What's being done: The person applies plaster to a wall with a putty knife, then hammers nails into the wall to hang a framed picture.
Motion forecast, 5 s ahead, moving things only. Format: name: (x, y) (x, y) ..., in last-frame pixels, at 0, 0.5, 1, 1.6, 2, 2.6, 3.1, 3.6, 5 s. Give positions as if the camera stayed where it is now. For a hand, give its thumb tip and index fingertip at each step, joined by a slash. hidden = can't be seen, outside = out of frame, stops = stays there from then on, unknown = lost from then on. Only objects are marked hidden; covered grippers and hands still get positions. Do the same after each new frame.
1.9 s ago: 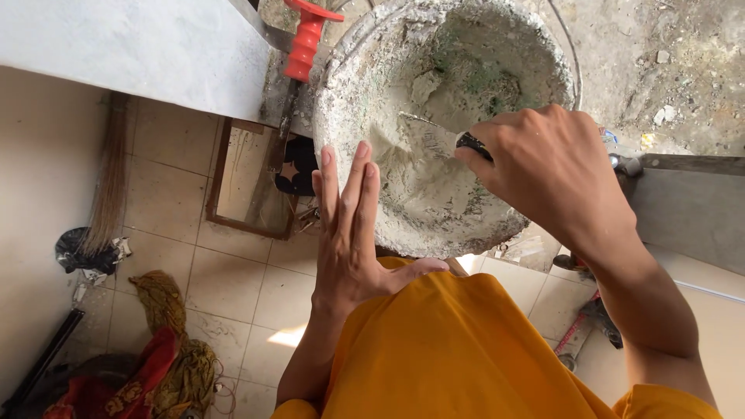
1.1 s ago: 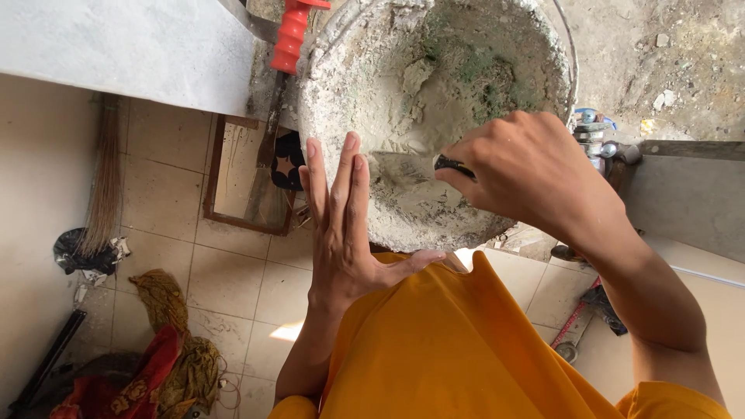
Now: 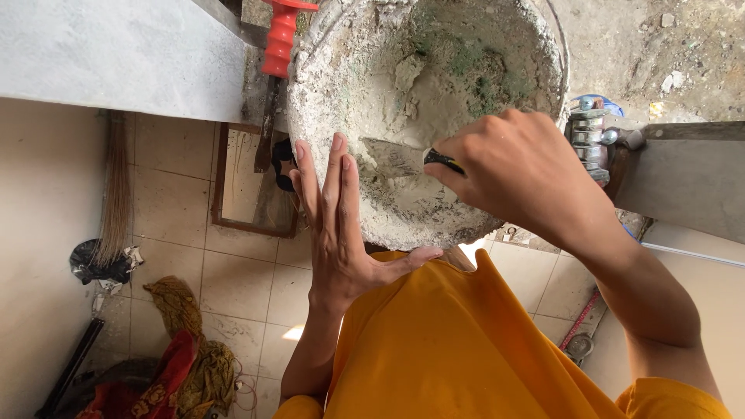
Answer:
putty knife with black and yellow handle: (419, 158) (438, 155) (444, 133) (444, 153) (442, 159) (466, 141) (527, 138) (530, 215) outside
left hand: (441, 252)/(347, 157) (441, 249)/(347, 155) (447, 247)/(355, 151) (445, 255)/(356, 152) (447, 250)/(357, 145) (450, 243)/(361, 141) (422, 209)/(359, 132) (467, 253)/(434, 191) unknown
right hand: (427, 167)/(450, 158) (458, 170)/(470, 153) (461, 145)/(491, 137) (465, 161)/(513, 166) (461, 166)/(500, 165) (496, 159)/(491, 128) (558, 155)/(552, 170) (537, 246)/(526, 239) outside

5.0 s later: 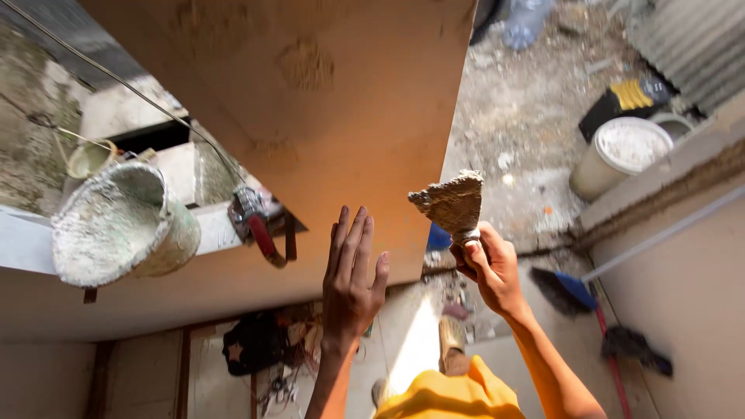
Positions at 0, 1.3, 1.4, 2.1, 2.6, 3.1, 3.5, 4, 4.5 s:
putty knife with black and yellow handle: (462, 226) (403, 142) (408, 148) (426, 158) (425, 153) (413, 139) (414, 145) (456, 162) (435, 129)
left hand: (381, 253)/(369, 217) (371, 216)/(351, 175) stops
right hand: (468, 239)/(459, 239) (414, 160)/(410, 168) (418, 164)/(411, 171) (435, 175)/(427, 189) (434, 171)/(425, 181) (422, 157)/(413, 162) (426, 164)/(415, 175) (469, 196)/(442, 169) (440, 149)/(428, 158)

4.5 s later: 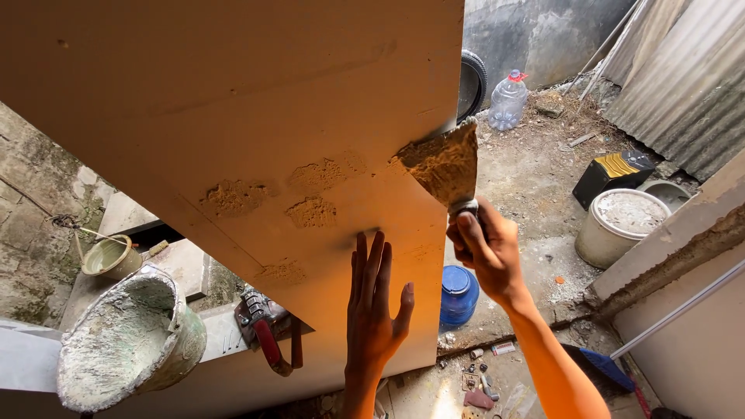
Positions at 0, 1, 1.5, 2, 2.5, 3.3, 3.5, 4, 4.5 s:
putty knife with black and yellow handle: (459, 198) (476, 216) (471, 217) (467, 237) (469, 265) outside outside outside (228, 413)
left hand: (407, 283)/(386, 242) (406, 286)/(385, 244) (405, 286)/(386, 244) (399, 289)/(383, 248) (403, 301)/(384, 259) outside outside outside outside
right hand: (465, 217)/(454, 223) (484, 233)/(470, 238) (478, 234)/(466, 239) (475, 251)/(460, 257) (479, 282)/(464, 276) outside outside outside outside

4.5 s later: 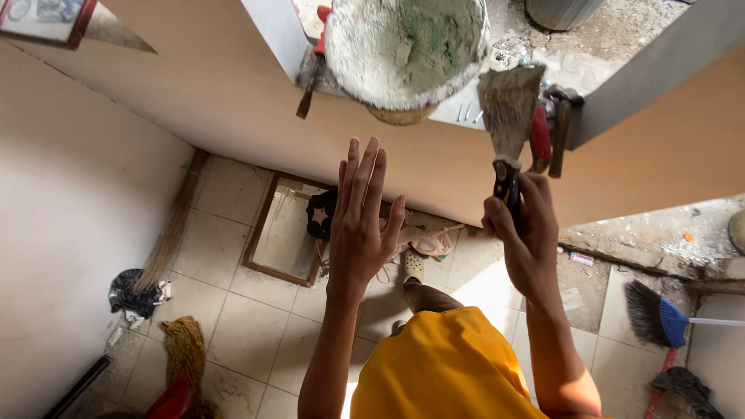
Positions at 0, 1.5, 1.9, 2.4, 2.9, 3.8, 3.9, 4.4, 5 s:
putty knife with black and yellow handle: (508, 154) outside stops
ball-peen hammer with wooden handle: (561, 132) (561, 132) (561, 132) (499, 129) (507, 117) (497, 160) (477, 172) (381, 201) (252, 149)
left hand: (401, 194)/(381, 149) (339, 81)/(335, 35) (400, 118)/(407, 70) (441, 146)/(447, 100) (443, 143)/(446, 98) (419, 159)/(419, 111) (407, 166)/(405, 118) (315, 179)/(307, 135) (83, 46)/outside
right hand: (491, 204)/(497, 175) (386, 56)/(393, 42) (499, 125)/(511, 124) (488, 136)/(495, 147) (498, 128)/(488, 146) (471, 176)/(465, 184) (454, 189)/(448, 190) (359, 228)/(352, 236) (197, 173)/(194, 149)

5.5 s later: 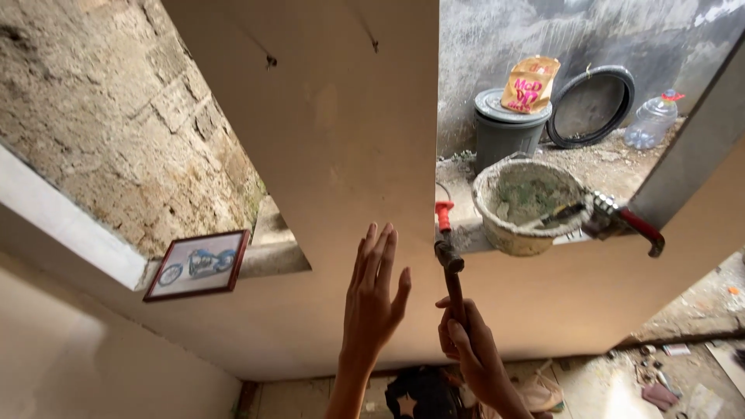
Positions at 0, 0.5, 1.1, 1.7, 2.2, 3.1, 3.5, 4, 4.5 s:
ball-peen hammer with wooden handle: (454, 287) (417, 225) (391, 199) (388, 155) (383, 131) (388, 115) (390, 103) (397, 119) (380, 111)
small metal nail: (375, 45) (375, 45) (303, 54) (298, 64) (292, 77) (291, 80) (293, 73) (297, 73) hidden
left hand: (406, 268)/(391, 230) (379, 156)/(367, 128) (343, 83)/(336, 82) (332, 93)/(337, 101) (326, 109)/(323, 108) stops
right hand: (450, 321)/(438, 307) (418, 249)/(414, 251) (392, 220)/(389, 222) (389, 176)/(388, 182) (387, 149)/(385, 159) (392, 133)/(392, 129) (392, 122)/(393, 111) (395, 131)/(390, 143) (383, 127)/(388, 132)

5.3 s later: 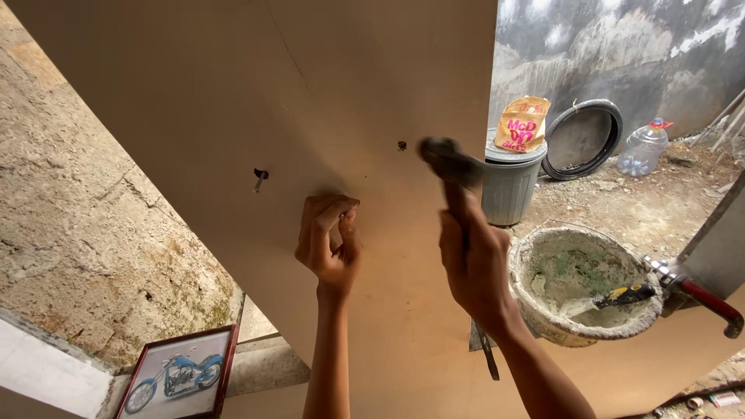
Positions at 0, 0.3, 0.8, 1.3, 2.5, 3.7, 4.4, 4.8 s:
ball-peen hammer with wooden handle: (460, 200) (433, 197) (470, 222) (427, 202) (439, 217) (483, 234) (487, 232) (438, 194)
left hand: (347, 203)/(348, 202) (349, 202)/(348, 204) (347, 201)/(348, 203) (360, 212)/(357, 214) (364, 212)/(364, 215) stops
right hand: (450, 216)/(445, 207) (430, 214)/(430, 224) (454, 231)/(445, 243) (426, 218)/(427, 224) (426, 233)/(419, 219) (461, 227)/(453, 250) (467, 225)/(458, 238) (431, 214)/(436, 228)

